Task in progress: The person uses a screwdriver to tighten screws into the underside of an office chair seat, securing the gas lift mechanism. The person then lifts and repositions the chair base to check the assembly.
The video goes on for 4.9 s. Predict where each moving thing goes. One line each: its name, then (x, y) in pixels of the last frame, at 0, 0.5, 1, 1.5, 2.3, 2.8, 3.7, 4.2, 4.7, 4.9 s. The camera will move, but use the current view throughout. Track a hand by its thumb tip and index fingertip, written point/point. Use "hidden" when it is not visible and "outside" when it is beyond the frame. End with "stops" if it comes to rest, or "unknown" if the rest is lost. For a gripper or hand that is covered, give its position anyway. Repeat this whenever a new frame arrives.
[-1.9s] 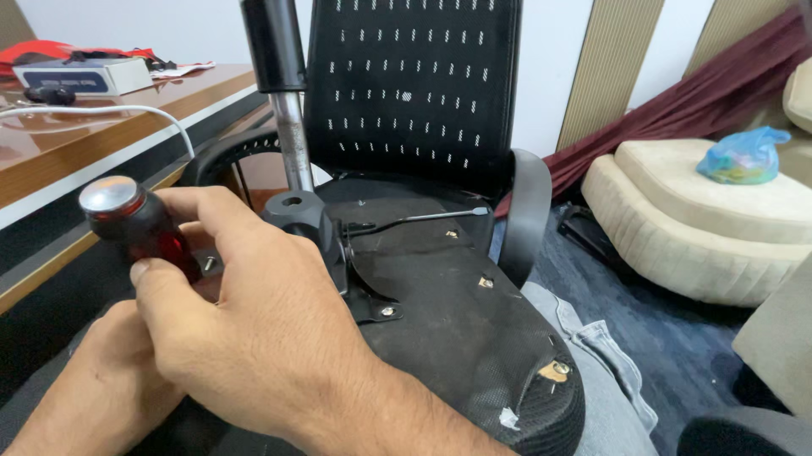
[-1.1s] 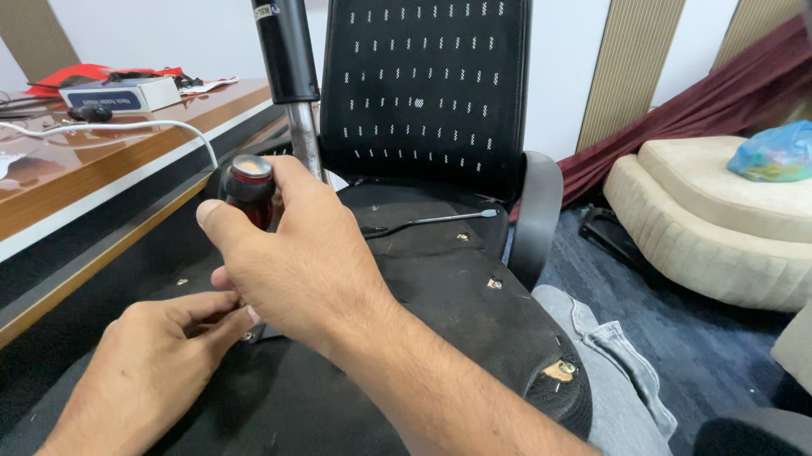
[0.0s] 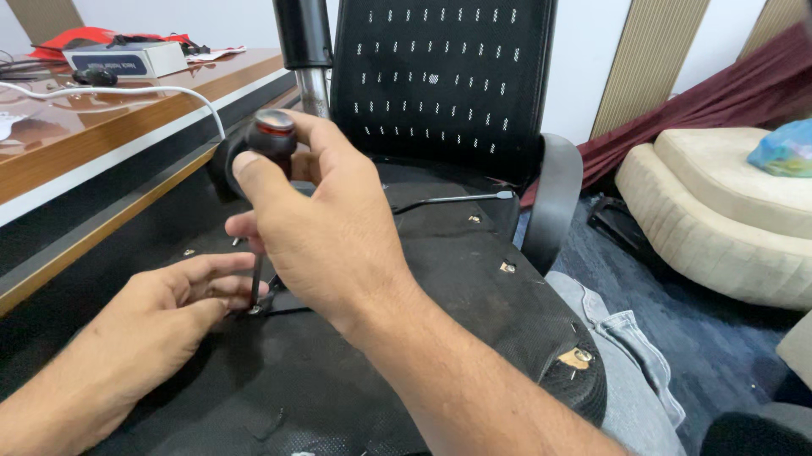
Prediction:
red and black screwdriver: (269, 171) (238, 188) (220, 169) (227, 184) (237, 168) (264, 198) (204, 153) (232, 172) (223, 171) (236, 177)
left hand: (233, 301)/(249, 281) (265, 294)/(252, 295) (259, 285)/(249, 306) (251, 282)/(222, 315) (245, 274)/(246, 292) (262, 282)/(264, 291) (245, 281)/(237, 300) (249, 286)/(252, 306) (248, 291)/(244, 306) (247, 290)/(248, 300)
right hand: (232, 149)/(249, 128) (188, 167)/(226, 145) (181, 168)/(222, 151) (212, 170)/(222, 155) (228, 173)/(265, 81) (186, 177)/(233, 204) (178, 150)/(135, 50) (196, 172)/(213, 81) (176, 168)/(215, 103) (203, 171)/(241, 123)

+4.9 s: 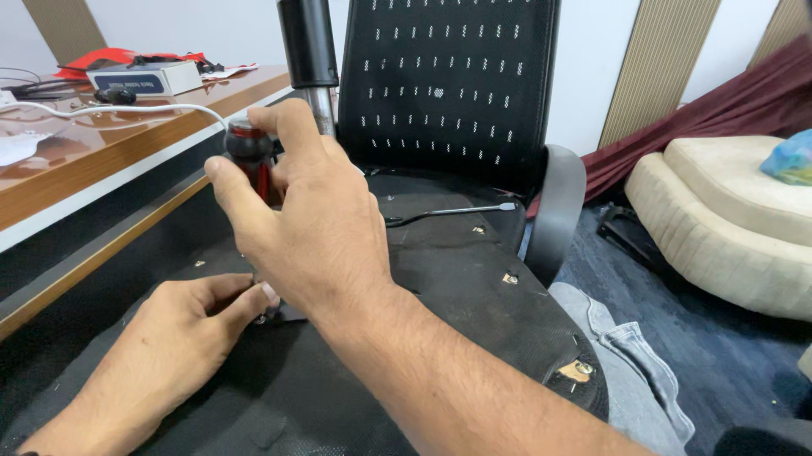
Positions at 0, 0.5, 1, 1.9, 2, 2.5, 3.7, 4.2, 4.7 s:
red and black screwdriver: (259, 184) (238, 153) (261, 160) (529, 231) (536, 231) (517, 214) (459, 179) (455, 181) (421, 157)
left hand: (267, 294)/(267, 304) (255, 285)/(250, 304) (274, 279)/(273, 282) (363, 330)/(362, 321) (361, 313)/(359, 302) (432, 302)/(424, 274) (430, 287)/(422, 279) (430, 290)/(422, 296) (431, 290)/(417, 276)
right hand: (227, 178)/(264, 131) (213, 167)/(215, 88) (245, 176)/(257, 77) (513, 211)/(599, 175) (536, 211)/(620, 177) (510, 222)/(582, 162) (442, 199)/(504, 108) (433, 197)/(493, 104) (419, 154)/(440, 138)

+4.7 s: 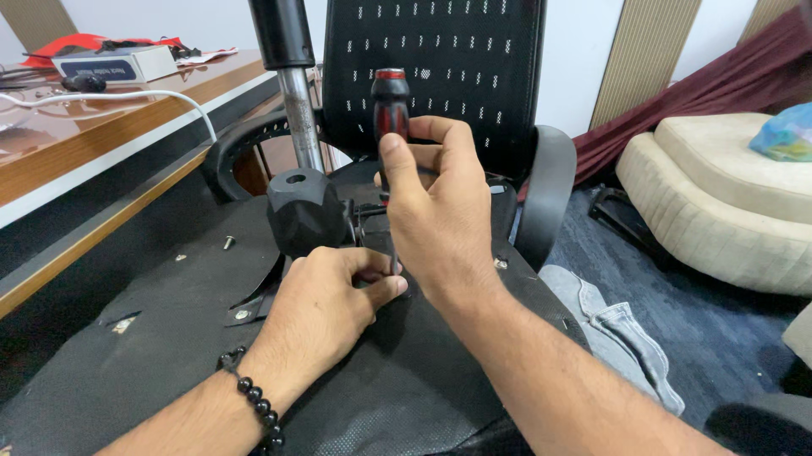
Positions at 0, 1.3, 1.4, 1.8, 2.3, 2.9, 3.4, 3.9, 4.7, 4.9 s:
red and black screwdriver: (391, 146) (381, 155) (357, 155) (364, 139) (381, 148) (393, 127) (359, 133) (386, 149) (402, 130) (388, 135)
left hand: (407, 283)/(392, 269) (397, 269)/(382, 301) (406, 258)/(382, 303) (370, 266)/(359, 287) (388, 265)/(370, 303) (400, 265)/(393, 278) (378, 278)/(369, 292) (400, 281)/(387, 287) (404, 269)/(389, 285) (394, 280)/(387, 280)
right hand: (388, 142)/(409, 125) (396, 56)/(370, 155) (370, 55)/(357, 169) (317, 71)/(333, 106) (348, 99)/(361, 106) (393, 102)/(391, 99) (377, 116)/(346, 129) (359, 91)/(357, 148) (453, 82)/(373, 148) (437, 83)/(369, 168)

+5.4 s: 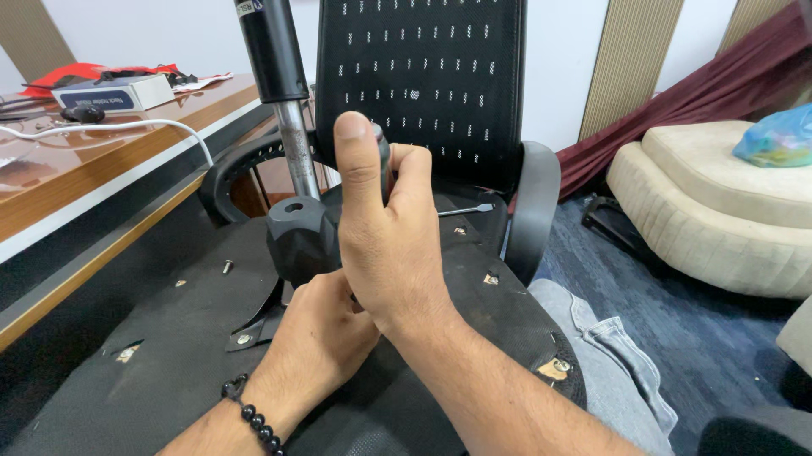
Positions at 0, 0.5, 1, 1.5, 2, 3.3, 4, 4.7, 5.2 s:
red and black screwdriver: (383, 175) (365, 182) (361, 177) (384, 166) (348, 159) (369, 165) (331, 171) (331, 165) (349, 168)
left hand: (399, 301)/(373, 310) (393, 305)/(383, 302) (384, 293)/(379, 315) (390, 292)/(383, 314) (388, 295)/(379, 312) (374, 300)/(367, 324) (392, 285)/(383, 297) (387, 292)/(376, 303) (389, 294)/(379, 303)
right hand: (348, 135)/(354, 173) (376, 126)/(356, 184) (379, 124)/(370, 179) (351, 104)/(356, 162) (364, 112)/(337, 188) (335, 111)/(340, 168) (337, 105)/(331, 174) (349, 87)/(320, 176) (369, 89)/(338, 181)

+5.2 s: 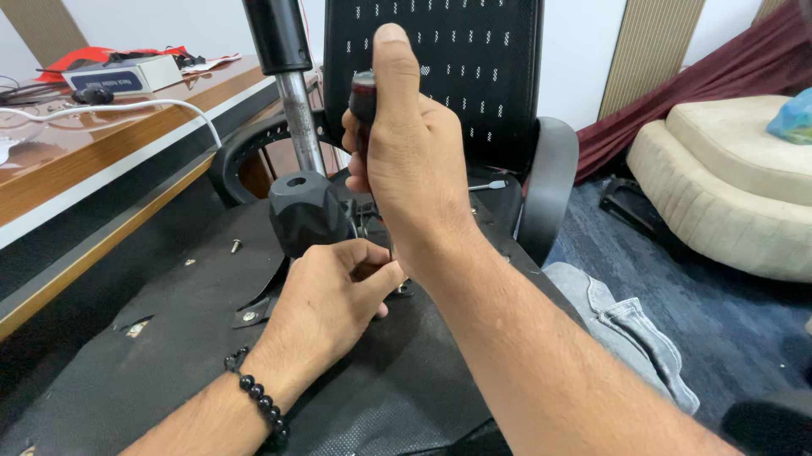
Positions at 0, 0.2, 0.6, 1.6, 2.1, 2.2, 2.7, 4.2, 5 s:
red and black screwdriver: (364, 129) (362, 136) (371, 128) (393, 122) (380, 125) (403, 118) (365, 110) hidden (404, 117)
left hand: (403, 270)/(391, 280) (404, 263)/(397, 281) (410, 267)/(394, 281) (406, 259)/(392, 275) (411, 265)/(391, 289) (407, 261)/(391, 286) (407, 262)/(394, 283) (400, 271)/(388, 276) (394, 272)/(381, 295)
right hand: (388, 37)/(352, 145) (408, 32)/(345, 141) (413, 29)/(352, 139) (347, 49)/(343, 127) (350, 49)/(333, 122) (357, 44)/(369, 114) (381, 42)/(354, 96) (380, 55)/(347, 105) (383, 54)/(383, 92)

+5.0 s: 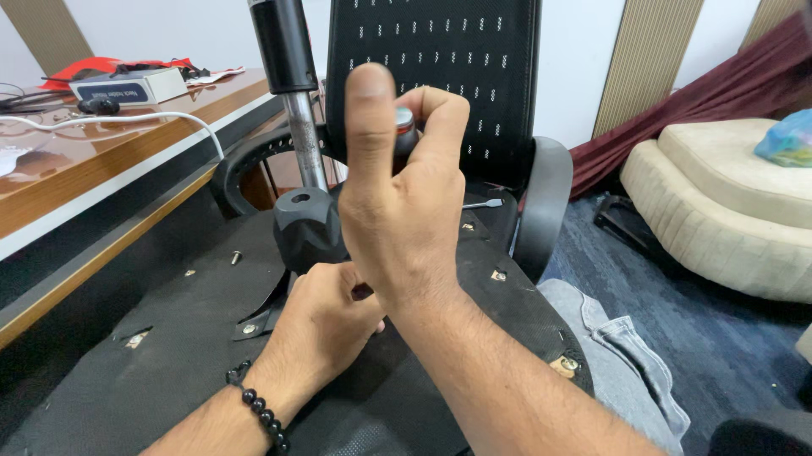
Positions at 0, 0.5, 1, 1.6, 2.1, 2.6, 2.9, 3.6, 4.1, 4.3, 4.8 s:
red and black screwdriver: (402, 149) (376, 134) (372, 138) (381, 149) (359, 156) (415, 146) (377, 147) (385, 150) (388, 160) (379, 169) (373, 144)
left hand: (392, 291)/(378, 313) (398, 293)/(383, 303) (401, 294)/(383, 307) (405, 288)/(392, 295) (395, 298)/(377, 318) (407, 293)/(389, 304) (404, 293)/(384, 318) (404, 287)/(392, 292) (397, 304)/(389, 286) (389, 301)/(383, 301) (398, 293)/(388, 297)
right hand: (384, 96)/(383, 124) (405, 84)/(357, 128) (404, 90)/(346, 143) (404, 85)/(362, 137) (385, 103)/(338, 179) (385, 96)/(384, 143) (395, 99)/(366, 131) (386, 102)/(380, 122) (350, 146)/(372, 141) (350, 166)/(359, 160) (349, 144)/(351, 146)

